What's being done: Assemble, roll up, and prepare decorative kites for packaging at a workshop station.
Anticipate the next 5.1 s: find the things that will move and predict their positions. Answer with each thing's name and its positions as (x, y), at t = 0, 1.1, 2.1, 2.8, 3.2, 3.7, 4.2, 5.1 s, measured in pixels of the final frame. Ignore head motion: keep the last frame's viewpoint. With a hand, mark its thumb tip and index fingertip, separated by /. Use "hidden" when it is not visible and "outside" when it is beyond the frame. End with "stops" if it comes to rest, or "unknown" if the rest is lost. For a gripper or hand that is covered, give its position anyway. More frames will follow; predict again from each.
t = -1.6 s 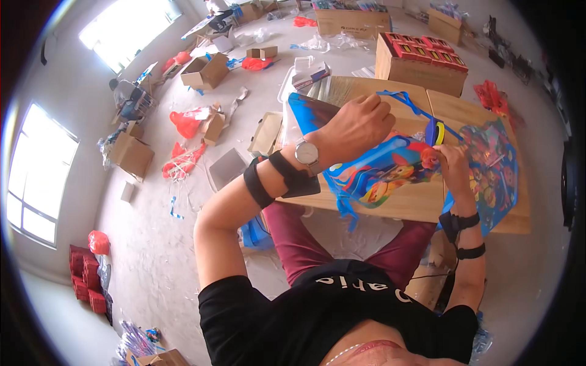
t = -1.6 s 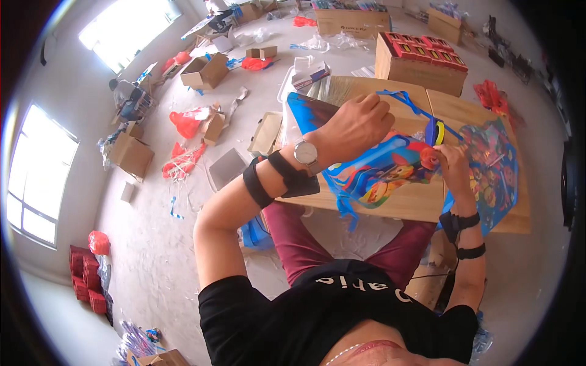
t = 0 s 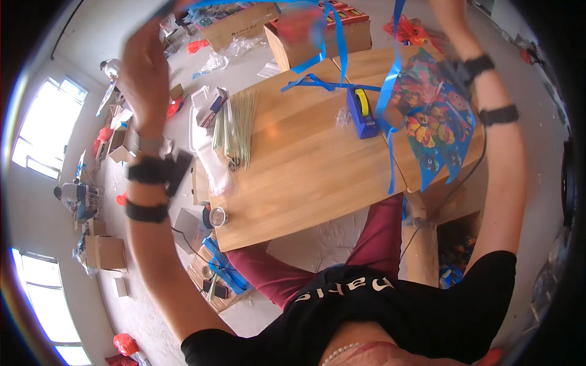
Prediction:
blue cartoon-print kite with ribbon tails: (275, 7) (307, 168) (306, 171) (304, 170) (305, 170) (306, 170) stops
left hand: (153, 39)/(155, 24) (273, 227)/(275, 217) (278, 231)/(272, 217) (260, 224)/(255, 223) (259, 221)/(255, 223) (258, 220)/(254, 223) (254, 220)/(248, 219) (307, 223)/(299, 204)
right hand: outside (365, 180)/(361, 174) (324, 215)/(314, 200) (322, 217)/(312, 201) (321, 217)/(315, 199) (320, 217)/(316, 198) (319, 217)/(315, 198) (338, 211)/(344, 187)

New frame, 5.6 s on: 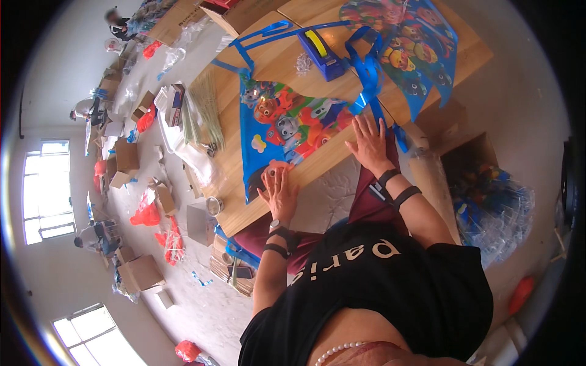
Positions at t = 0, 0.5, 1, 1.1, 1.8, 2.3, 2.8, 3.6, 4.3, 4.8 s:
right hand: (348, 142)/(356, 118) (327, 160)/(324, 135) (326, 164)/(320, 141) (330, 161)/(323, 139) (345, 150)/(341, 133) (379, 124)/(374, 115) (374, 92)/(371, 89) (365, 84)/(363, 88) (367, 84)/(364, 89) (366, 84)/(358, 86)

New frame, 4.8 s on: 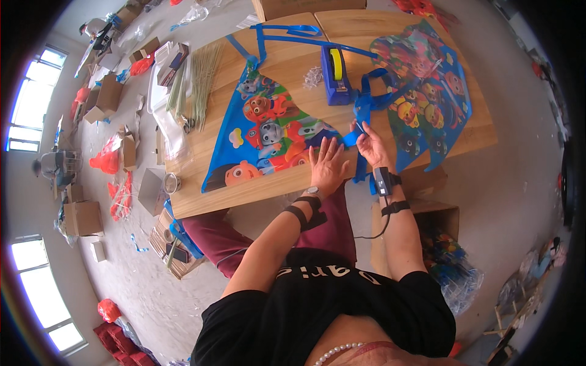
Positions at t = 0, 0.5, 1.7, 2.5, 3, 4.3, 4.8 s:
right hand: (366, 123)/(357, 120) (399, 102)/(395, 96) (223, 152)/(223, 151) (232, 179)/(225, 167) (231, 181)/(223, 169) (235, 184)/(226, 173) (235, 181)/(227, 171)

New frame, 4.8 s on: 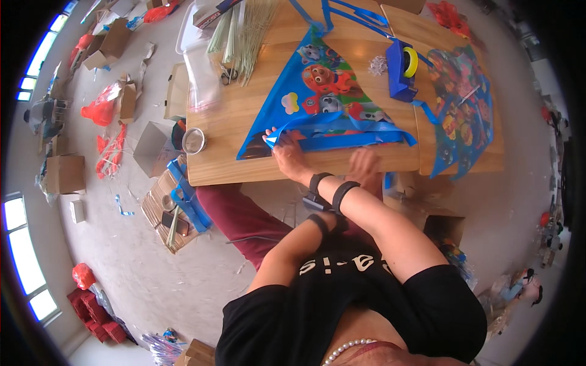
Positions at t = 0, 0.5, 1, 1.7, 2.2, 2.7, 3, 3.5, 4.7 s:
left hand: (381, 172)/(378, 152) (344, 162)/(317, 139) stops
right hand: (274, 151)/(265, 138) (271, 146)/(265, 134) (339, 97)/(337, 89) (429, 117)/(424, 105) (411, 125)/(408, 114) (370, 137)/(370, 121) (357, 143)/(364, 121) (358, 144)/(366, 125) (356, 146)/(368, 128)

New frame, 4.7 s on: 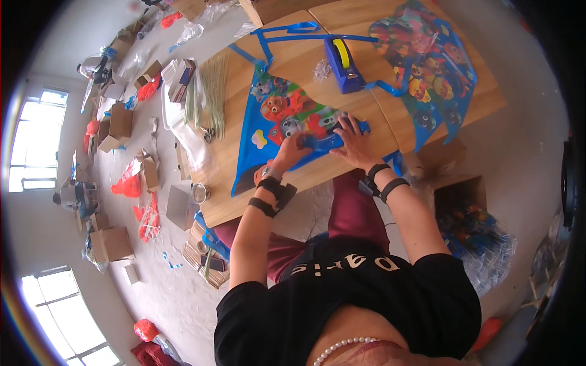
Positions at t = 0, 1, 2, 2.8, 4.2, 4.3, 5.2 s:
left hand: (312, 152)/(308, 135) (306, 167)/(308, 151) (301, 172)/(306, 154) (288, 162)/(291, 145) (251, 187)/(244, 185) (251, 186)/(244, 183) (307, 176)/(295, 154)
right hand: (333, 151)/(337, 130) (333, 151)/(338, 129) (340, 153)/(333, 138) (335, 125)/(328, 128) (333, 129)/(329, 129) (331, 128)/(328, 129) (336, 121)/(333, 120)

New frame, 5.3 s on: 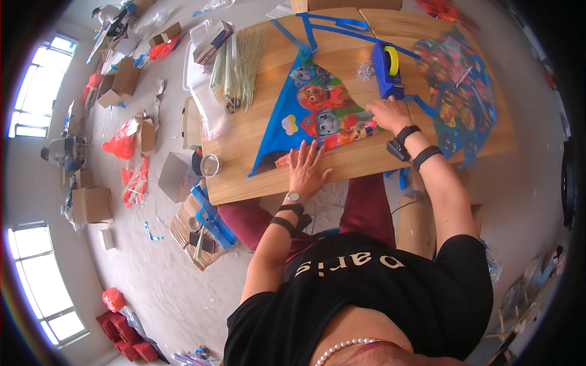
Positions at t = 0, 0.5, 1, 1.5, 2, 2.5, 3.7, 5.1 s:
left hand: (331, 171)/(323, 145) (329, 170)/(323, 145) (328, 169)/(323, 144) (328, 168)/(322, 145) (279, 184)/(268, 173) (199, 238)/(198, 237) (186, 226)/(185, 214) (273, 166)/(277, 162)
right hand: (377, 118)/(371, 113) (353, 157)/(356, 133) (347, 151)/(355, 128) (325, 166)/(324, 143) (329, 163)/(325, 141) (330, 162)/(326, 141) (324, 166)/(323, 143) (324, 168)/(325, 143)

